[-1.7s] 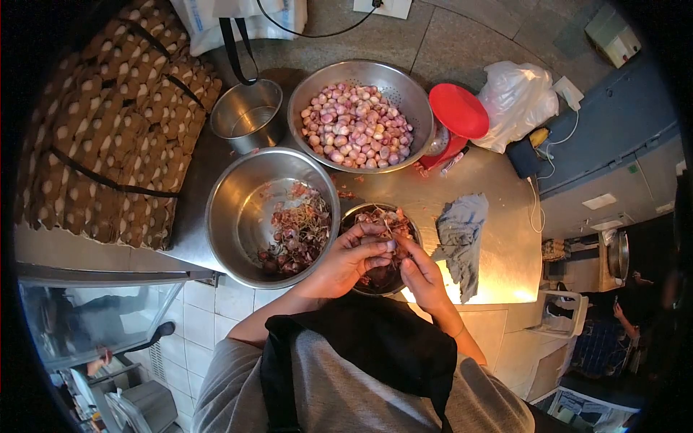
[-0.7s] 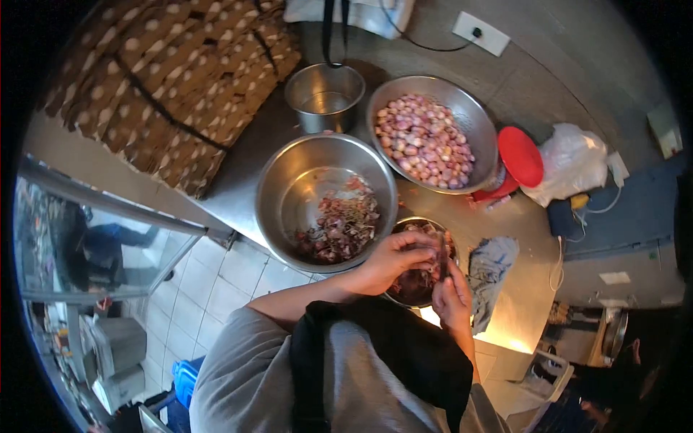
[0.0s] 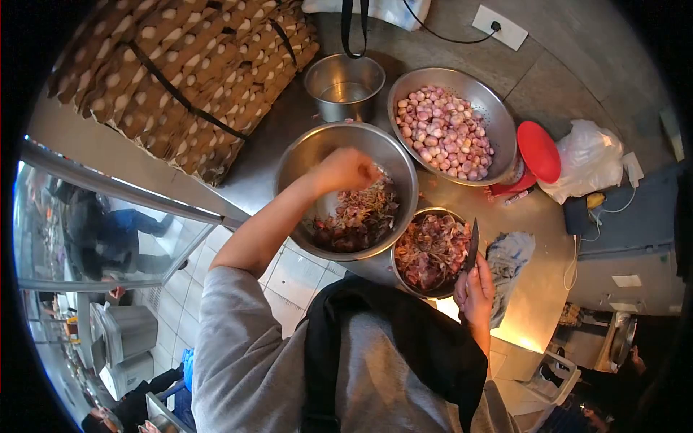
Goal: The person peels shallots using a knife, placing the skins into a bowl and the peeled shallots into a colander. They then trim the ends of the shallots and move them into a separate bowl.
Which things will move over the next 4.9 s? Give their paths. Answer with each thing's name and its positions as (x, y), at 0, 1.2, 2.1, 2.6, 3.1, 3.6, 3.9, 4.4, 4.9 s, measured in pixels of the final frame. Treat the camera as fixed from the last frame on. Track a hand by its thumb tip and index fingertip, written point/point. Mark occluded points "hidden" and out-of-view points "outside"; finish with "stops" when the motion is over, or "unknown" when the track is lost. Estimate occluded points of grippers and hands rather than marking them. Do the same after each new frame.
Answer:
small kitchen knife: (472, 249) (415, 237) (469, 252) (461, 244) (476, 234) (471, 234) (472, 241) (464, 260) (460, 260)
round pink shallot: hidden (387, 208) (465, 253) (456, 257) (457, 245) (459, 244) (459, 243) (452, 253) (449, 258)
left hand: (369, 186)/(370, 181) (378, 208)/(376, 193) (464, 258)/(457, 245) (453, 264)/(446, 248) (451, 248)/(452, 232) (451, 241)/(460, 233) (451, 244)/(458, 234) (456, 258)/(456, 244) (452, 260)/(452, 244)
right hand: (472, 271)/(472, 250) (414, 261)/(417, 231) (469, 271)/(472, 250) (467, 269)/(469, 255) (483, 254)/(474, 255) (477, 253)/(473, 252) (475, 264)/(472, 242) (468, 283)/(473, 253) (467, 283)/(470, 256)

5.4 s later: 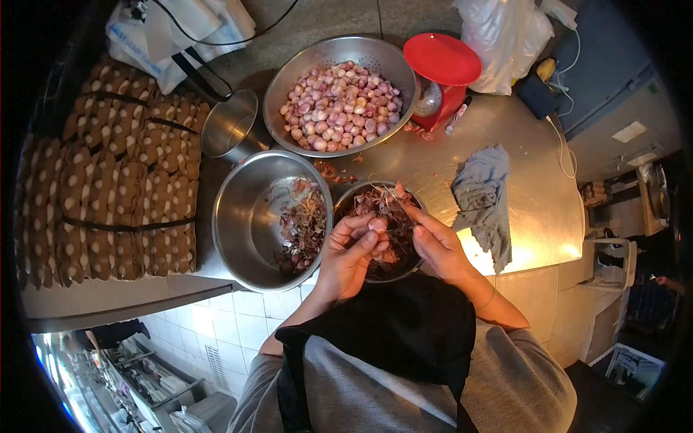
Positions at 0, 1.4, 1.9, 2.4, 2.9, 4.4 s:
small kitchen knife: (405, 212) (388, 220) (397, 213) (392, 225) (389, 213) (390, 215)
right hand: (416, 232)/(401, 213) (406, 239)/(388, 222) (412, 232)/(397, 212) (404, 248)/(388, 223) (407, 240)/(396, 213) (407, 239)/(393, 215)

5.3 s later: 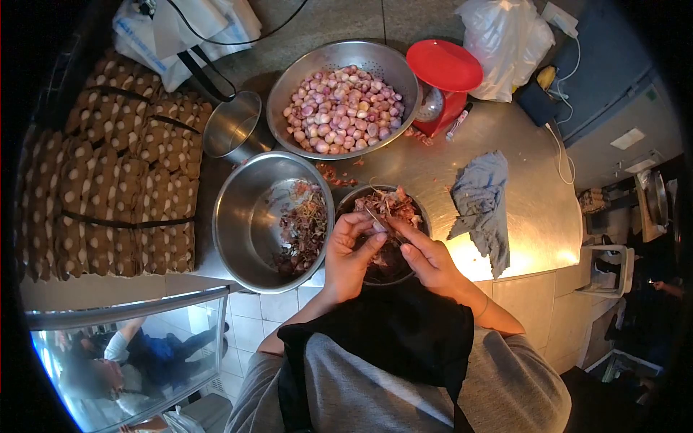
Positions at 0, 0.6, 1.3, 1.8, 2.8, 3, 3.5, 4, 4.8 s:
small kitchen knife: (386, 227) (391, 224) (391, 221) (398, 219) (393, 216) stops
left hand: (384, 238)/(372, 217) (382, 237)/(371, 216) (378, 234)/(375, 217) (305, 113)/(298, 91) (277, 202)/(271, 189) (269, 210)/(263, 194) (279, 194)/(278, 188) (302, 204)/(293, 201) (307, 203)/(309, 193)
right hand: (405, 249)/(394, 222) (408, 246)/(392, 227) (411, 239)/(393, 223) (413, 236)/(399, 212) (408, 233)/(390, 221) stops

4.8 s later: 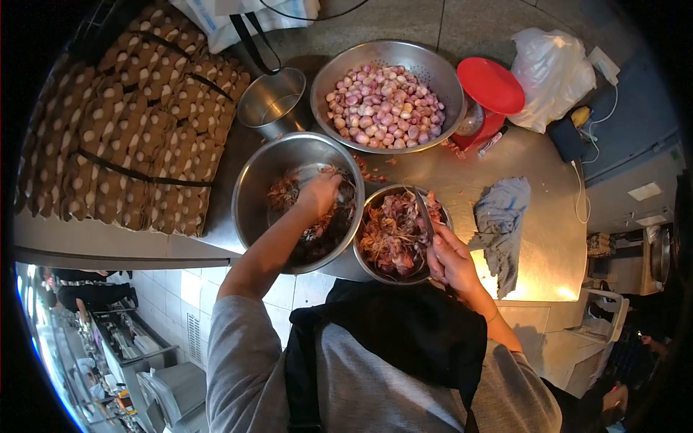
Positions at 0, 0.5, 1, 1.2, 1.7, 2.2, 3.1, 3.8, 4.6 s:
small kitchen knife: (425, 216) (424, 216) (419, 220) (408, 224) (419, 223) (421, 218) (417, 229) (431, 221) (428, 223)
tiny pale shallot: hidden hidden (357, 196) (395, 215) (414, 235) (418, 230) (409, 225) stops
left hand: (334, 190)/(338, 181) (332, 210)/(335, 199) (351, 194)/(355, 183) (385, 215)/(389, 205) (412, 241)/(402, 217) (412, 235)/(409, 226) (404, 229)/(404, 218) (405, 230)/(406, 217) (406, 230)/(413, 220)

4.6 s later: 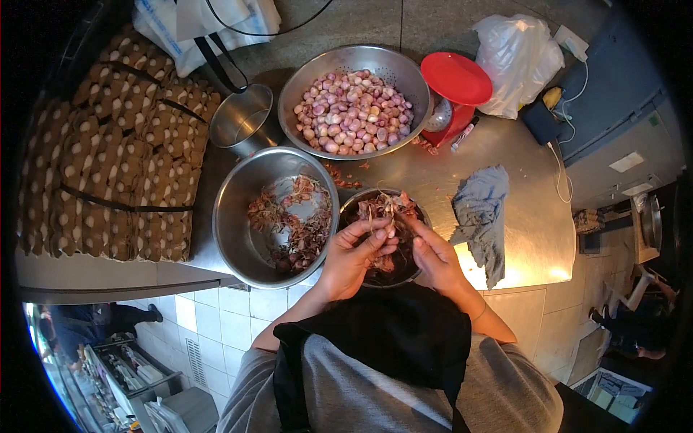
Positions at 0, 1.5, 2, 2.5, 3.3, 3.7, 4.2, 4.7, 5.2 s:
small kitchen knife: (403, 224) (396, 233) (398, 235) (391, 239) (393, 238) (394, 237) (394, 232) (398, 223) (397, 233)
tiny pale shallot: (389, 227) (389, 238) (390, 235) (385, 241) (388, 237) (387, 236) (388, 234) stops
right hand: (415, 243)/(405, 227) (411, 257)/(401, 228) (413, 255)/(401, 236) (409, 261)/(402, 230) (409, 258)/(398, 237) (409, 258)/(399, 237) (410, 255)/(399, 233) (419, 246)/(402, 229) (412, 255)/(399, 232)

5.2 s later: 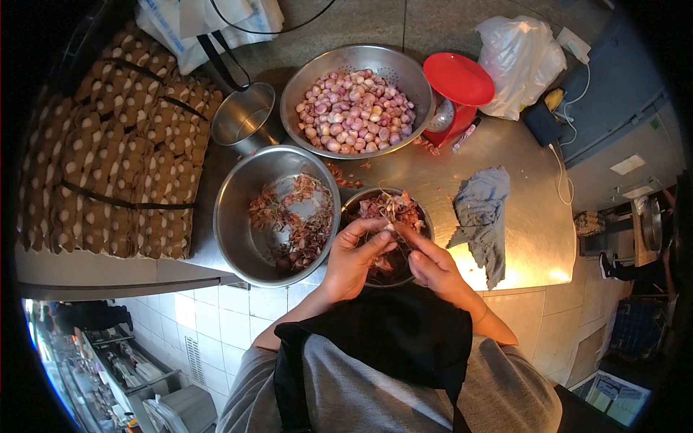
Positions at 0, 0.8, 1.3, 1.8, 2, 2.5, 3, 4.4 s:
small kitchen knife: (398, 233) (401, 230) (397, 229) (390, 236) (396, 235) (410, 224) (403, 236) (388, 241)
tiny pale shallot: (389, 228) (393, 231) (387, 229) (376, 240) (381, 238) (386, 229) hidden (376, 240)
left hand: (383, 235)/(385, 225) (386, 237)/(388, 227) (381, 234)/(381, 224) (381, 239)/(376, 220) (386, 239)/(378, 221) (379, 236)/(377, 219) (395, 242)/(385, 218) (386, 244)/(369, 225)
right hand: (413, 255)/(401, 231) (414, 249)/(405, 230) (413, 256)/(402, 233) (411, 264)/(404, 234) (415, 263)/(408, 232) (425, 256)/(417, 225) (415, 260)/(405, 231) (410, 264)/(399, 236)

